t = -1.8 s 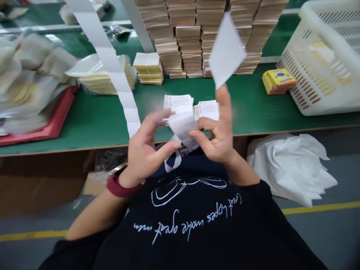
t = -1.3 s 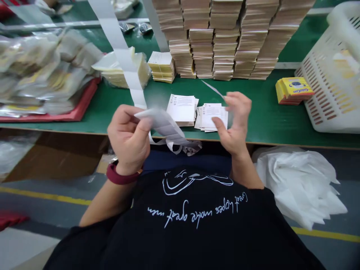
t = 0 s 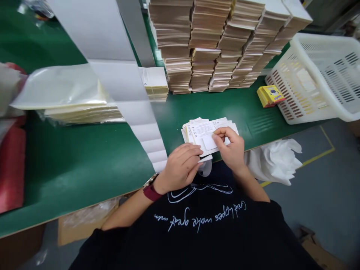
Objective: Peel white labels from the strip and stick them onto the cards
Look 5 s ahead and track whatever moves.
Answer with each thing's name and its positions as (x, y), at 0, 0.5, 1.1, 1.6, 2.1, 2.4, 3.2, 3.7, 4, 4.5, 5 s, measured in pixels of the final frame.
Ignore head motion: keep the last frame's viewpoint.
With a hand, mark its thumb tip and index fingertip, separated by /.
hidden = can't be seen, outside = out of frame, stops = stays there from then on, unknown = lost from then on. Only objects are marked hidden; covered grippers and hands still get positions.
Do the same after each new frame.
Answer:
white label strip: (205, 164) (205, 163) (205, 162) (205, 163) (204, 164) (204, 163) (205, 163) (206, 165) (204, 168) (216, 168) (218, 168)
white label: (209, 142) (208, 143) (208, 143) (205, 143) (205, 144) (217, 138) (210, 139) (212, 140) (229, 132) hidden hidden
printed white card: (205, 137) (205, 137) (205, 137) (205, 137) (205, 137) (205, 137) (205, 137) (208, 134) (233, 125) (233, 136) (233, 136)
left hand: (200, 164)/(202, 164) (201, 164)/(202, 163) (201, 163)/(201, 162) (202, 163)/(201, 162) (201, 164)/(201, 162) (202, 164)/(200, 163) (201, 163)/(202, 163) (202, 162)/(203, 162) (202, 160)/(202, 161) (221, 169)/(216, 165) (224, 171)/(208, 173)
right hand: (215, 136)/(214, 135) (214, 136)/(213, 136) (213, 138)/(213, 139) (210, 137)/(210, 138) (211, 138)/(210, 140) (221, 133)/(220, 133) (209, 136)/(217, 121) (211, 132)/(217, 138) (233, 127)/(233, 127) (223, 162)/(222, 156) (225, 161)/(228, 156)

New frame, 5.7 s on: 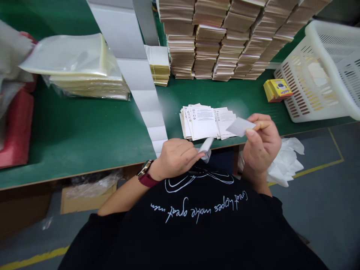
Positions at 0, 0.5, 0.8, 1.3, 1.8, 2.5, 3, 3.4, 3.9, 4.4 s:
white label: (240, 127) (208, 129) (206, 129) (207, 130) (225, 124) hidden hidden hidden hidden hidden
white label: hidden hidden hidden hidden hidden (207, 145) (233, 150) (210, 126) (206, 128) (209, 127)
printed white card: (203, 123) (203, 123) (203, 123) (203, 123) (227, 117) (225, 125) (225, 125) hidden hidden hidden
left hand: (205, 155)/(190, 159) (201, 152)/(194, 151) (201, 151)/(195, 150) (199, 149)/(195, 149) (200, 149)/(195, 150) (198, 148)/(204, 141) (193, 146)/(194, 148) (195, 149)/(196, 149) stops
right hand: (244, 131)/(245, 135) (212, 125)/(215, 129) (211, 125)/(214, 129) (207, 123)/(214, 123) (228, 116)/(228, 121) (214, 147)/(216, 147) (238, 143)/(235, 141) (213, 120)/(217, 120) (210, 121)/(213, 119) (215, 117)/(215, 123)

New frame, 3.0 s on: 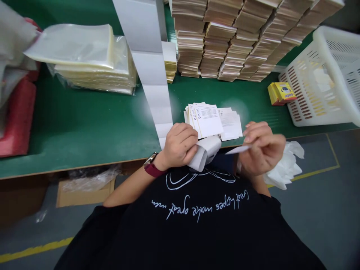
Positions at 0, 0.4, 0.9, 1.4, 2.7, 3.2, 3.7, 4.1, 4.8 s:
white label: (238, 149) (215, 125) (210, 127) (213, 126) hidden hidden hidden hidden hidden
white label: hidden hidden hidden hidden (209, 151) (209, 150) (207, 150) (207, 152) (217, 123)
printed white card: (209, 121) (209, 121) (209, 121) (212, 120) (231, 122) (231, 122) (231, 122) (231, 122) hidden
left hand: (197, 144)/(198, 145) (198, 147)/(200, 147) (199, 146)/(201, 146) (199, 146)/(200, 146) (208, 151)/(209, 149) (206, 148)/(209, 147) (207, 147)/(206, 146) (206, 146)/(203, 149) (201, 145)/(203, 146)
right hand: (244, 142)/(240, 141) (218, 119)/(222, 119) (215, 120)/(218, 118) (220, 116)/(219, 122) (212, 149)/(215, 148) (213, 147)/(217, 144) (214, 150)/(215, 152) (216, 150)/(217, 151) (222, 117)/(225, 118)

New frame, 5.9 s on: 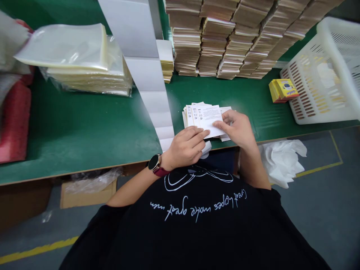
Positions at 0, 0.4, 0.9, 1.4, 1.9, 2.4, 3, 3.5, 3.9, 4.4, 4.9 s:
white label strip: (206, 149) (207, 150) (209, 150) (212, 148) (204, 147) (204, 147) (204, 148) (204, 150) (205, 148) (205, 157) (207, 162)
white label: (215, 127) (229, 129) hidden hidden hidden hidden hidden hidden hidden hidden hidden
white label: hidden hidden (212, 146) (237, 140) (210, 127) (205, 128) (211, 126) (229, 131) hidden hidden hidden
white label: hidden hidden hidden hidden hidden hidden hidden hidden (207, 144) (207, 153) (209, 161)
printed white card: (211, 121) (229, 123) (233, 126) (233, 126) hidden hidden hidden hidden hidden hidden hidden
printed white card: hidden (206, 121) (206, 121) (206, 121) (206, 121) (206, 121) (208, 120) (229, 125) stops
left hand: (200, 146)/(204, 147) (202, 147)/(200, 148) (202, 147)/(203, 146) (198, 146)/(203, 145) (198, 146)/(202, 144) (198, 147)/(201, 145) (198, 145)/(202, 145) (198, 151)/(193, 150) (197, 147)/(197, 144) (203, 154)/(206, 153) (203, 155)/(203, 159)
right hand: (214, 122)/(220, 122) (231, 123)/(237, 123) (218, 151)/(221, 151) (245, 136)/(245, 138) (214, 118)/(216, 119) (212, 120)/(212, 122) (212, 115)/(215, 120) (233, 124)/(241, 119) (214, 151)/(215, 152) (215, 153)/(216, 155) (219, 158)/(221, 161)

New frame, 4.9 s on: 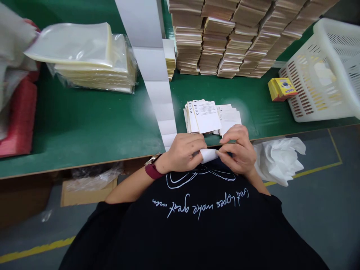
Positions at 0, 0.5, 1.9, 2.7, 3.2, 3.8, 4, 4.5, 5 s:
white label strip: (208, 155) (207, 151) (205, 142) (204, 144) (203, 145) (213, 150) (213, 148) (205, 142) (204, 141)
white label: (210, 154) (209, 149) (210, 121) (228, 121) hidden hidden hidden hidden hidden
white label: hidden hidden hidden hidden (204, 142) (211, 146) (242, 137) (212, 120) (210, 125)
printed white card: (207, 117) (207, 117) (207, 117) (230, 114) (232, 120) (232, 120) (232, 120) hidden hidden
left hand: (204, 148)/(203, 153) (204, 145)/(203, 149) (199, 141)/(201, 142) (197, 141)/(200, 142) (198, 142)/(200, 143) (203, 146)/(209, 145) (200, 147)/(204, 145) (199, 141)/(201, 141) (198, 141)/(201, 141)
right hand: (220, 151)/(221, 153) (218, 146)/(218, 148) (217, 114)/(217, 116) (235, 109)/(232, 117) (211, 149)/(213, 144) (221, 146)/(221, 147) (248, 131)/(248, 133) (216, 112)/(216, 114) (208, 117)/(214, 112)

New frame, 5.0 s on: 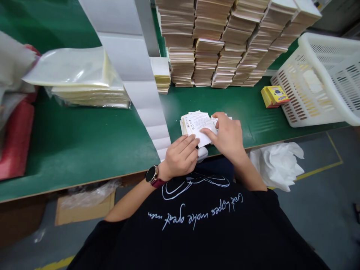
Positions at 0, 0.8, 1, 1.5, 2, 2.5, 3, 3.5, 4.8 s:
white label strip: (202, 154) (202, 156) (200, 156) (204, 162) (203, 156) (203, 154) (203, 154) (202, 155) (200, 156)
white label: (206, 137) (227, 138) hidden hidden hidden hidden hidden hidden hidden
white label: hidden hidden hidden (206, 159) (220, 134) (205, 133) (207, 134) (227, 139) hidden
printed white card: (202, 130) (226, 132) (230, 132) (230, 132) hidden hidden hidden hidden hidden
printed white card: hidden (201, 128) (201, 128) (201, 128) (201, 128) (201, 128) (203, 128) (225, 133) (227, 131)
left hand: (196, 154)/(198, 154) (195, 157)/(192, 157) (193, 157)/(190, 158) (197, 161)/(203, 159) (196, 158)/(199, 157) (197, 159)/(199, 157) (198, 158)/(199, 157) (198, 160)/(194, 161) (192, 157)/(196, 154)
right hand: (204, 129)/(210, 124) (229, 129)/(233, 128) (214, 153)/(217, 145) (214, 160)/(216, 164) (225, 126)/(229, 128) (208, 125)/(210, 127) (207, 126)/(214, 130) (231, 127)/(234, 132) (236, 134)/(240, 135)

